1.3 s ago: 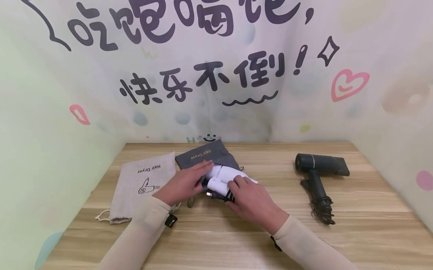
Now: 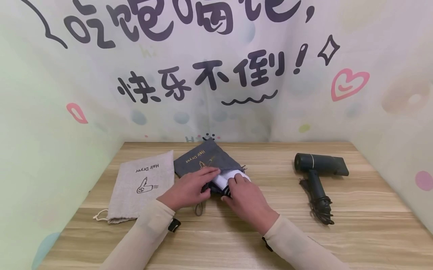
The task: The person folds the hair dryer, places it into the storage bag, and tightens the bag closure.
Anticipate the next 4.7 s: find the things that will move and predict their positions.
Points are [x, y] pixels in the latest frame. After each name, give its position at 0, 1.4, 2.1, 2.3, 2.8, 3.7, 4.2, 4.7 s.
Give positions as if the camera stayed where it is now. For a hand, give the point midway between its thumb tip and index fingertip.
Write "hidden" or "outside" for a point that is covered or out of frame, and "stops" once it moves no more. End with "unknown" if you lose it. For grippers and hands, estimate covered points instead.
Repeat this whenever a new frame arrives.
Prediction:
white folding hair dryer with black cord: [227, 181] [228, 193] stops
left hand: [214, 180] [217, 193] [219, 197] [219, 196] [217, 197] [220, 202] [219, 202] [217, 197]
right hand: [227, 192] [228, 175] [229, 180] stops

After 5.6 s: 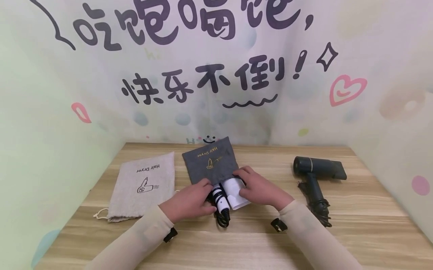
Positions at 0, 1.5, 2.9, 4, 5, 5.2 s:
dark gray drawstring bag: [211, 163] [214, 164] [215, 166] [217, 168] stops
right hand: [236, 181] [237, 188] [241, 186] [244, 186] [244, 196] [243, 197]

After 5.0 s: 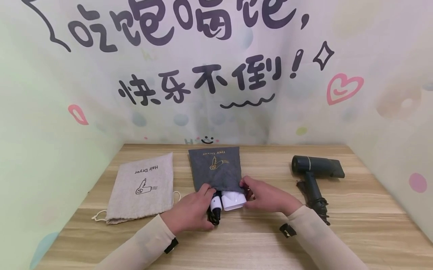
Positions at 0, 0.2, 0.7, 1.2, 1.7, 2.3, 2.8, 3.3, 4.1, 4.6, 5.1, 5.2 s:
white folding hair dryer with black cord: [227, 200] [227, 200] [225, 198] [225, 196] [225, 195] [225, 192] [226, 191] [226, 190] [225, 194] hidden hidden hidden
left hand: [214, 207] [215, 208] [213, 205] [213, 205] [215, 203] [212, 199] [210, 198] [209, 196] [201, 198] [206, 203] stops
right hand: [242, 196] [241, 197] [238, 193] [238, 192] [240, 190] [241, 188] [242, 187] [240, 188] [238, 191] [238, 194] [239, 190] [239, 189]

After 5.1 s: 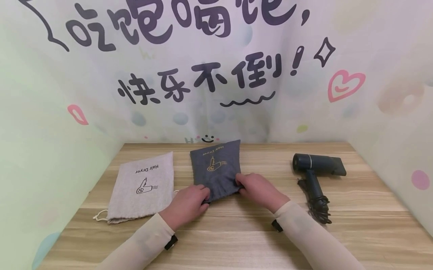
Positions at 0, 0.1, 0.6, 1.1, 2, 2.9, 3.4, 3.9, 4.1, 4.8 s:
left hand: [206, 203] [205, 203] [204, 200] [202, 197] [193, 205] [188, 203] [182, 203] [177, 201] [175, 199] [165, 199]
right hand: [239, 189] [240, 188] [240, 191] [248, 194] [248, 190] [255, 192] [265, 190] [272, 188] [274, 188] [279, 188]

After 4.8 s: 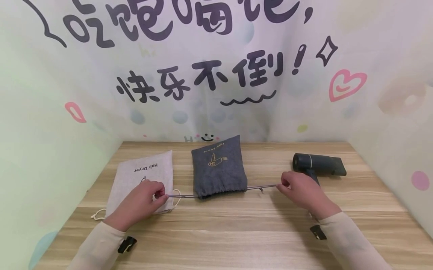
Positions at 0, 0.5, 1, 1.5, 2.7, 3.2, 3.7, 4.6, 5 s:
left hand: [165, 198] [157, 199] [148, 199] [140, 197] [145, 190] [145, 192] [145, 197] [146, 190] [147, 184]
right hand: [279, 188] [281, 186] [292, 183] [300, 182] [296, 186] [302, 179] [307, 179] [307, 184] [307, 188]

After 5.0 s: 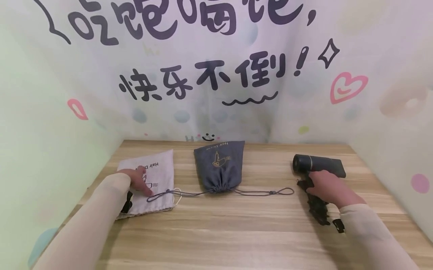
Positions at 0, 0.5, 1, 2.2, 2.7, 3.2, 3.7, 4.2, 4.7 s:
black hair dryer: [315, 169] [314, 171] [314, 171] [311, 172] [310, 172] [309, 172] [311, 172] [303, 167] [287, 172]
right hand: [308, 189] [308, 187] [309, 185] [310, 189] [313, 190] [320, 195] [329, 191] [320, 186] [309, 183]

